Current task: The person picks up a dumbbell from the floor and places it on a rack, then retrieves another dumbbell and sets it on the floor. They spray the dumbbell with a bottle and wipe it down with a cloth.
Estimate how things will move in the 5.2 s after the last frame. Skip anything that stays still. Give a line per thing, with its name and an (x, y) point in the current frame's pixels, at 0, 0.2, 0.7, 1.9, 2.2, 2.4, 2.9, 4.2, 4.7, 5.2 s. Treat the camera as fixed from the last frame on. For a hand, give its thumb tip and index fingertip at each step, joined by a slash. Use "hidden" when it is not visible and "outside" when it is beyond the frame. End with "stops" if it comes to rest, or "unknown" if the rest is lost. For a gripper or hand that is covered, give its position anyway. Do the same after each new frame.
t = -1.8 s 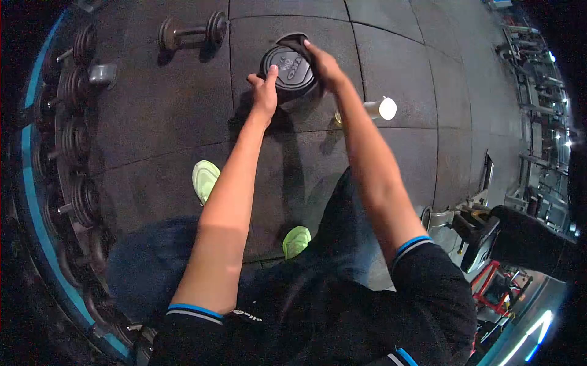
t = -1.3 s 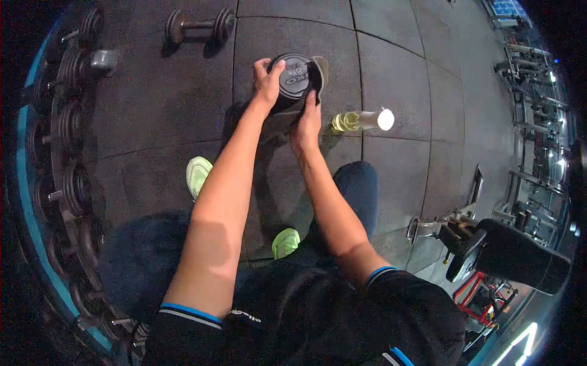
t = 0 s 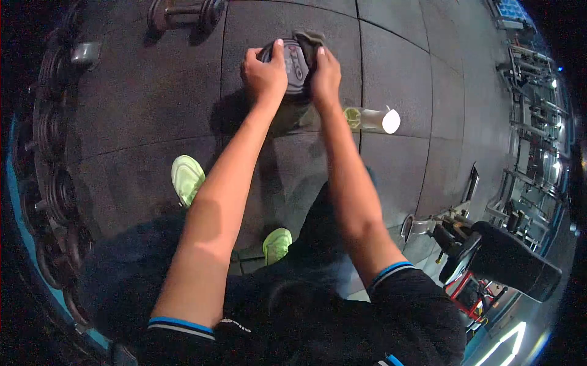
black round-headed dumbbell: (292, 70) (284, 74) (306, 70) (317, 68) (314, 84) (321, 94) (315, 78) (311, 75) (300, 78) (297, 103)
grey-brown cloth: (310, 53) (310, 65) (312, 48) (313, 75) (315, 62) (310, 59) (307, 87) (312, 78) (304, 73) (297, 98)
left hand: (285, 39)/(264, 51) (284, 52)/(263, 59) (298, 37)/(293, 29) (292, 44)/(287, 39) (303, 49)/(286, 41) (295, 58)/(272, 48) (298, 49)/(289, 49) (288, 62)/(273, 60) (277, 69)/(262, 69) (275, 77)/(266, 78)
right hand: (316, 63)/(316, 53) (310, 80)/(316, 69) (319, 53)/(319, 46) (323, 76)/(334, 59) (329, 57)/(327, 50) (324, 52)/(323, 49) (309, 89)/(329, 66) (331, 62)/(319, 68) (330, 56)/(322, 65) (328, 78)/(319, 86)

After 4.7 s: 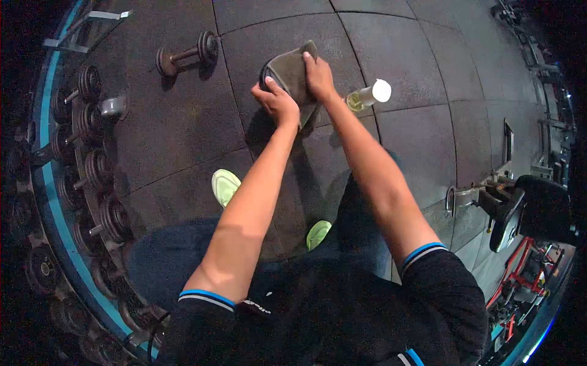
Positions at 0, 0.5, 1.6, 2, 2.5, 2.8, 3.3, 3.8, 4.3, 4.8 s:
black round-headed dumbbell: (273, 79) (277, 97) (282, 160) (281, 127) (279, 120) (278, 118) stops
grey-brown cloth: (293, 75) (296, 99) (355, 158) (367, 155) (363, 145) (379, 140) stops
spray bottle with white top and yellow liquid: (367, 96) (367, 96) (367, 96) (367, 96) (367, 96) (360, 93) (361, 108) (341, 146) (339, 138) (338, 132)
left hand: (267, 79)/(258, 82) (267, 85)/(263, 89) (286, 154)/(282, 159) (287, 120)/(280, 130) (295, 113)/(283, 109) (293, 113)/(277, 103) (215, 140)/(205, 121) (280, 227)/(270, 214) (284, 238)/(277, 223) (286, 250)/(279, 230)
right hand: (305, 54)/(306, 63) (306, 71)/(308, 81) (349, 141)/(356, 146) (371, 131)/(370, 135) (375, 136)/(405, 120) (355, 87)/(379, 76) (380, 87)/(386, 72) (325, 137)/(325, 123) (326, 131)/(329, 113) (325, 125)/(327, 111)

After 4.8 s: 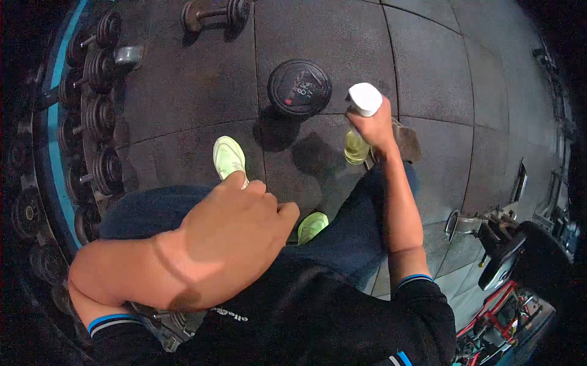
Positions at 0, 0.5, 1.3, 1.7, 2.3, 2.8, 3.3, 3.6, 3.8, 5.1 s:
grey-brown cloth: (400, 144) (400, 144) (378, 142) (361, 134) (322, 157) (326, 137) (322, 108) (309, 83) (285, 82) (293, 87)
spray bottle with white top and yellow liquid: (360, 124) (390, 73) (382, 74) stops
left hand: (274, 245)/(271, 220) (274, 233)/(272, 208) (251, 155)/(250, 130) (300, 156)/(303, 130) (308, 165)/(295, 143) (304, 141)/(295, 132) (305, 114)/(305, 96) (285, 109)/(292, 55) (285, 102)/(293, 58) (289, 108)/(289, 58)
right hand: (348, 112)/(354, 97) (384, 59)/(407, 46) (386, 144)/(392, 136) (375, 144)/(379, 134) (363, 165)/(365, 143) (395, 146)/(395, 121) (323, 112)/(344, 93) (321, 87)/(329, 74) (299, 110)/(310, 83) (309, 52)/(308, 59)

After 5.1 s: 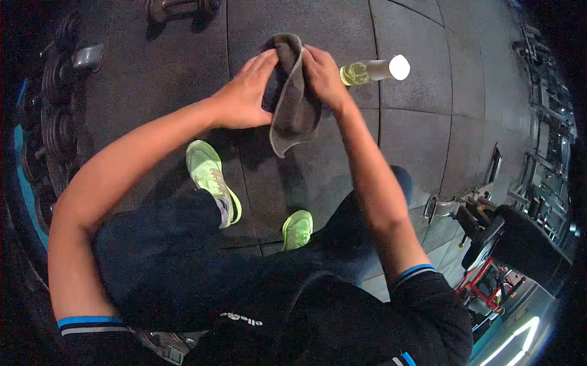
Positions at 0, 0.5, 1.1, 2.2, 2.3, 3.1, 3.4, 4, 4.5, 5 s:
black round-headed dumbbell: (277, 90) (279, 92) (286, 87) (290, 89) (291, 91) hidden hidden (293, 91) hidden hidden
grey-brown cloth: (293, 96) (300, 86) (306, 92) (311, 85) (320, 92) (287, 85) (289, 92) (315, 109) (277, 80) (268, 92)
left hand: (278, 114)/(279, 55) (275, 117)/(283, 58) (277, 116)/(283, 56) (275, 117)/(289, 55) (272, 121)/(287, 60) (274, 113)/(278, 63) (278, 116)/(283, 83) (272, 121)/(289, 59) (277, 125)/(277, 89) (271, 123)/(281, 94)
right hand: (300, 49)/(297, 55) (306, 56)/(299, 55) (315, 85)/(318, 71) (320, 77)/(316, 77) (311, 108)/(307, 93) (281, 119)/(278, 88) (291, 148)/(278, 118) (307, 125)/(317, 105) (277, 105)/(278, 86) (290, 101)/(283, 78)

